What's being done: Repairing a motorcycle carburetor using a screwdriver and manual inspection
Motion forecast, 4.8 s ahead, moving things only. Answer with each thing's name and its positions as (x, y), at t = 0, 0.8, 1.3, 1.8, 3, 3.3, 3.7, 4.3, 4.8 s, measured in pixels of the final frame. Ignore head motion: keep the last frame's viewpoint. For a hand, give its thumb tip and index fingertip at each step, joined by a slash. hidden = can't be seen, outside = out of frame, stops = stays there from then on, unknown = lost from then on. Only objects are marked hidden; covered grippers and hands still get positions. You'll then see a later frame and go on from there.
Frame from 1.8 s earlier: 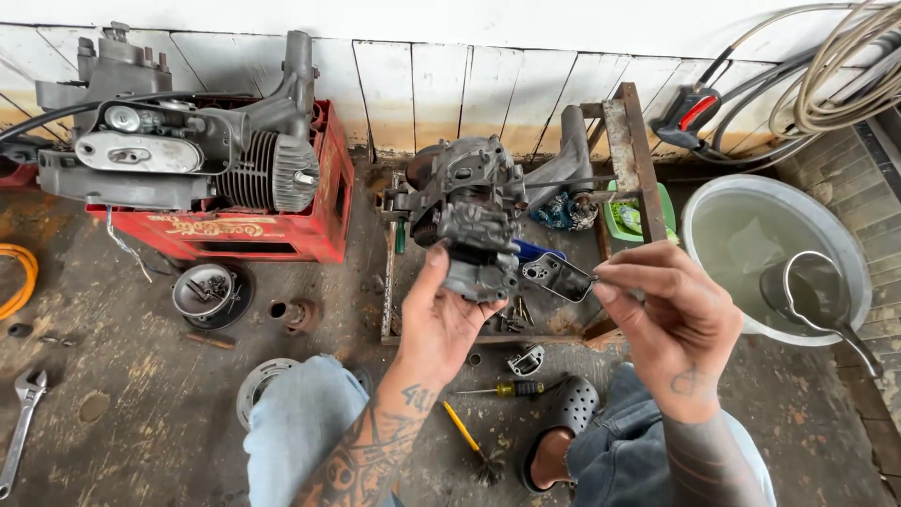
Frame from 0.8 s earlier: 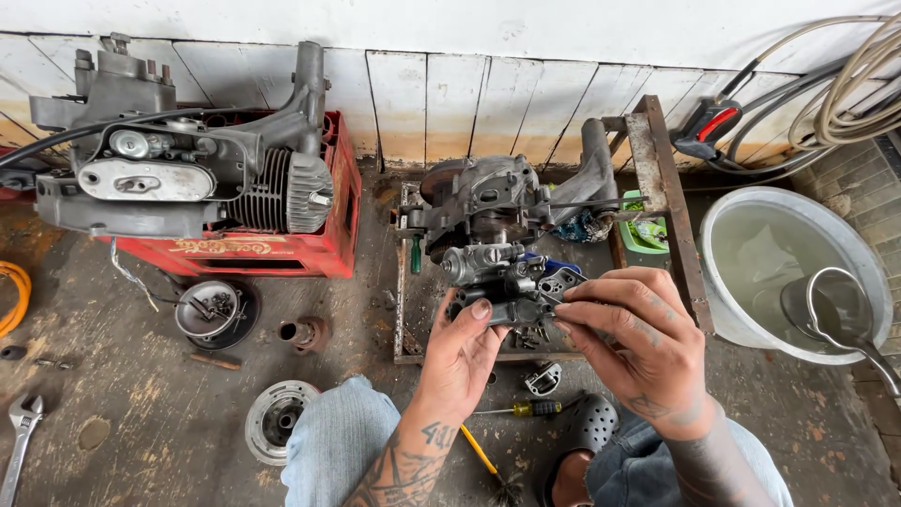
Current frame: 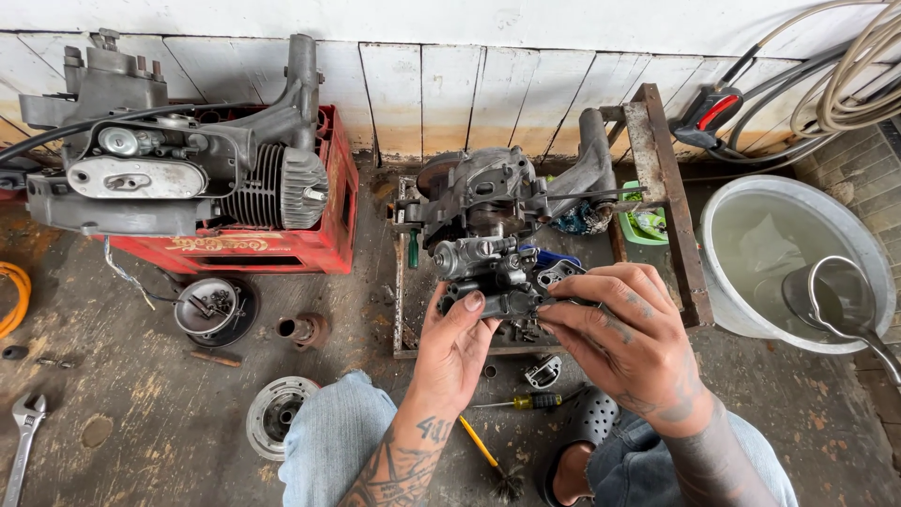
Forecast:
grey metal carburetor: (486, 279) (496, 286) (495, 287) (498, 290) (488, 287) (482, 287) (478, 288) (474, 283) (467, 281)
left hand: (475, 306)/(468, 270) (487, 310)/(479, 278) (484, 306)/(485, 283) (478, 300)/(496, 293) (481, 309)/(469, 278) (479, 308)/(466, 277) (476, 307)/(460, 269) (475, 305)/(458, 284) (463, 300)/(447, 282)
right hand: (548, 328)/(545, 314) (552, 340)/(554, 324) (551, 335)/(552, 323) (553, 341)/(546, 319) (543, 325)/(552, 315) (530, 315)/(545, 308) (525, 306)/(547, 314) (514, 295)/(545, 319) (551, 305)/(543, 295)

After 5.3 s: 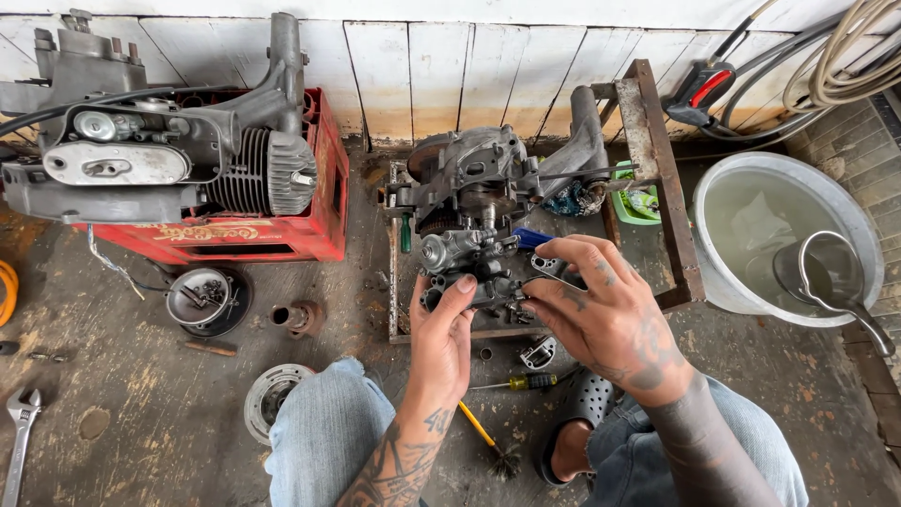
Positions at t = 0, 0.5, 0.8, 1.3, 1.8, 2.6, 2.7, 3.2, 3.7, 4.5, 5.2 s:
left hand: (474, 290)/(456, 273) (478, 287)/(453, 258) (482, 289)/(451, 254) (477, 288)/(447, 252) (473, 288)/(446, 253) (474, 289)/(447, 252) (478, 290)/(448, 252) (475, 287)/(449, 250) stops
right hand: (530, 293)/(531, 289) (521, 303)/(532, 300) (518, 300)/(536, 300) (518, 291)/(543, 310) (526, 303)/(521, 297) (531, 304)/(528, 294) (532, 302)/(529, 294) (516, 301)/(543, 314) (525, 302)/(531, 301) (528, 302)/(528, 297) (527, 297)/(535, 290)

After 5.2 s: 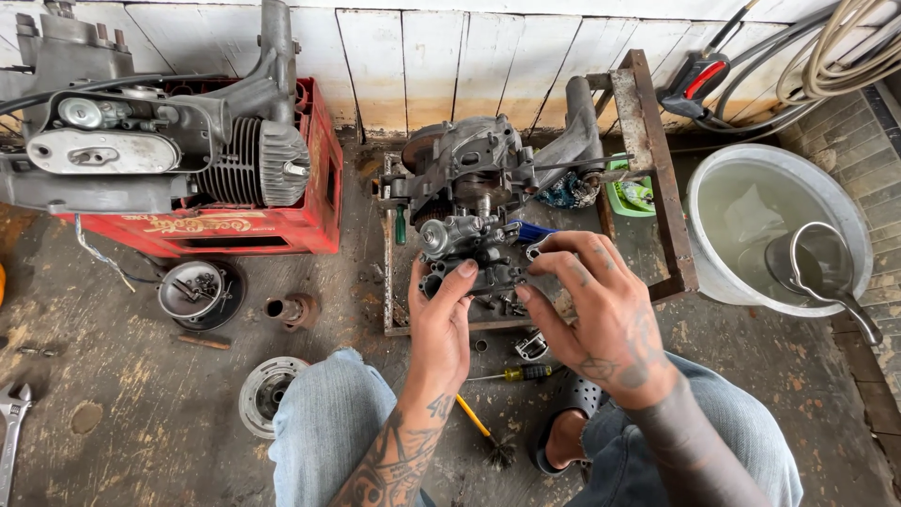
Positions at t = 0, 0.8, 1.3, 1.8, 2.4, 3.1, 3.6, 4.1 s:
grey metal carburetor: (469, 256) (470, 257) (472, 259) (463, 252) (445, 247) (461, 259) (471, 220) (472, 239)
yellow and black screwdriver: (514, 373) (514, 373) (514, 373) (514, 373) (514, 373) (513, 364) (530, 345) (720, 117)
left hand: (480, 260)/(453, 232) (483, 267)/(453, 237) (486, 265)/(454, 237) (475, 255)/(452, 237) (435, 242)/(438, 248) (443, 261)/(452, 260) (456, 207)/(463, 225) (453, 241)/(470, 235)
right hand: (525, 280)/(534, 273) (534, 280)/(540, 275) (529, 282)/(531, 282) (535, 257)/(552, 295) (531, 341)/(533, 339) (522, 365)/(525, 361) (535, 358)/(544, 337) (740, 149)/(811, 77)

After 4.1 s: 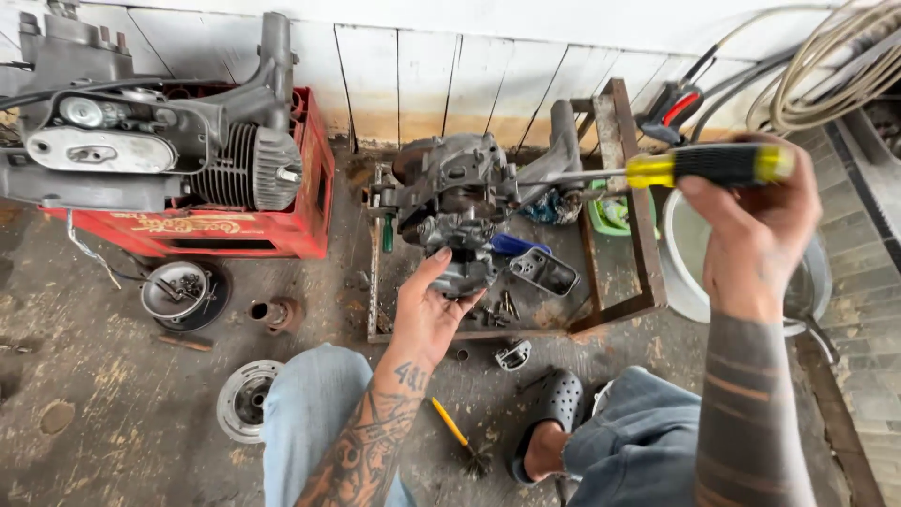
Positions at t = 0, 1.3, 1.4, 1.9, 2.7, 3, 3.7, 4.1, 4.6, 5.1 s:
yellow and black screwdriver: (669, 169) (659, 191) (671, 192) (699, 205) (655, 201) (631, 179) (602, 180) (595, 180) (581, 189) (575, 181)
left hand: (442, 258)/(457, 252) (442, 273)/(444, 261) (440, 274)/(443, 264) (439, 266)/(449, 265) (445, 267)/(455, 261) (441, 264)/(452, 259) (445, 260)/(461, 263) (439, 260)/(455, 265) (440, 262)/(456, 266) (446, 262)/(462, 266)
right hand: (692, 191)/(746, 138) (686, 254)/(762, 153) (696, 252)/(772, 153) (734, 268)/(803, 166) (688, 267)/(776, 165) (655, 257)/(742, 165) (661, 245)/(699, 148) (650, 241)/(697, 149) (637, 229)/(698, 146) (694, 233)/(717, 140)

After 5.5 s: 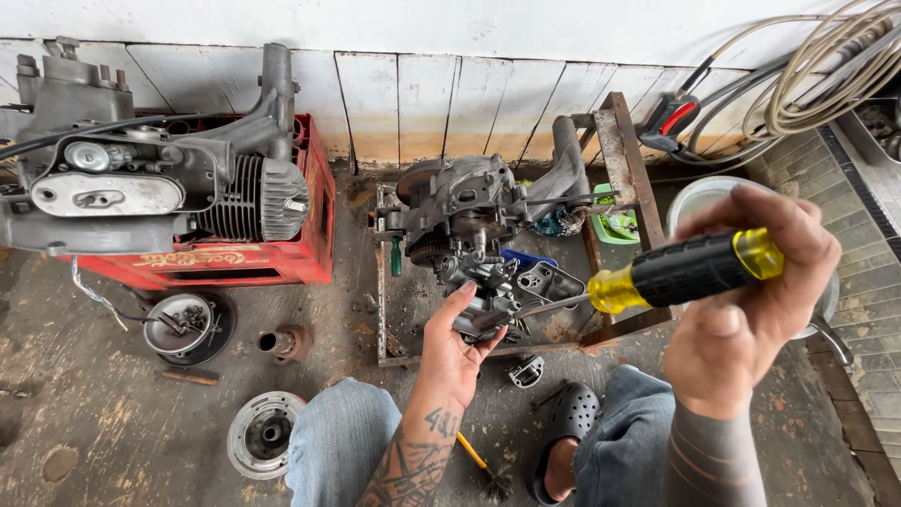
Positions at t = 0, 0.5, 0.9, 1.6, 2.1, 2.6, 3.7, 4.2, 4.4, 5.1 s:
yellow and black screwdriver: (649, 279) (647, 279) (647, 284) (651, 276) (651, 279) (651, 270) (659, 271) (669, 276) stops
right hand: (730, 312)/(747, 195) (729, 302)/(746, 192) (717, 319)/(730, 205) (701, 248)/(802, 168) (693, 269)/(733, 198) (717, 260)/(741, 184) (677, 236)/(756, 181) (679, 232)/(770, 187) (684, 227)/(775, 188) (684, 233)/(781, 202)

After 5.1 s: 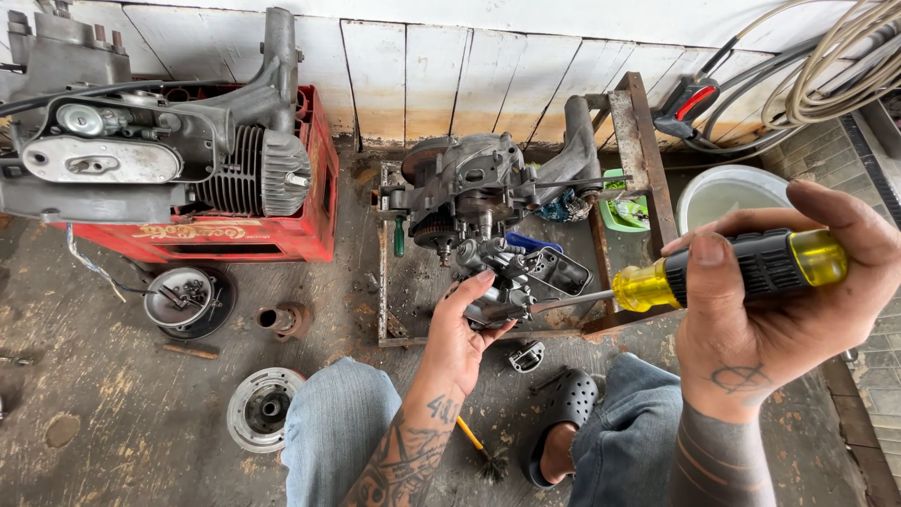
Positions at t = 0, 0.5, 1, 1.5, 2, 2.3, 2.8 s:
grey metal carburetor: (493, 282) (480, 279) (474, 279) stops
yellow and black screwdriver: (687, 277) (656, 256) (656, 264) (660, 270) (661, 266) (663, 270) (535, 365)
left hand: (479, 281)/(494, 276) (470, 278)/(482, 272) (461, 278)/(474, 272) (461, 279)/(471, 275) (461, 281)/(473, 274) (462, 283)/(474, 275) (447, 283)/(459, 276)
right hand: (707, 228)/(818, 198) (709, 273)/(770, 155) (718, 276)/(772, 167) (693, 276)/(769, 192) (705, 285)/(777, 178) (680, 269)/(808, 171) (656, 232)/(680, 189)

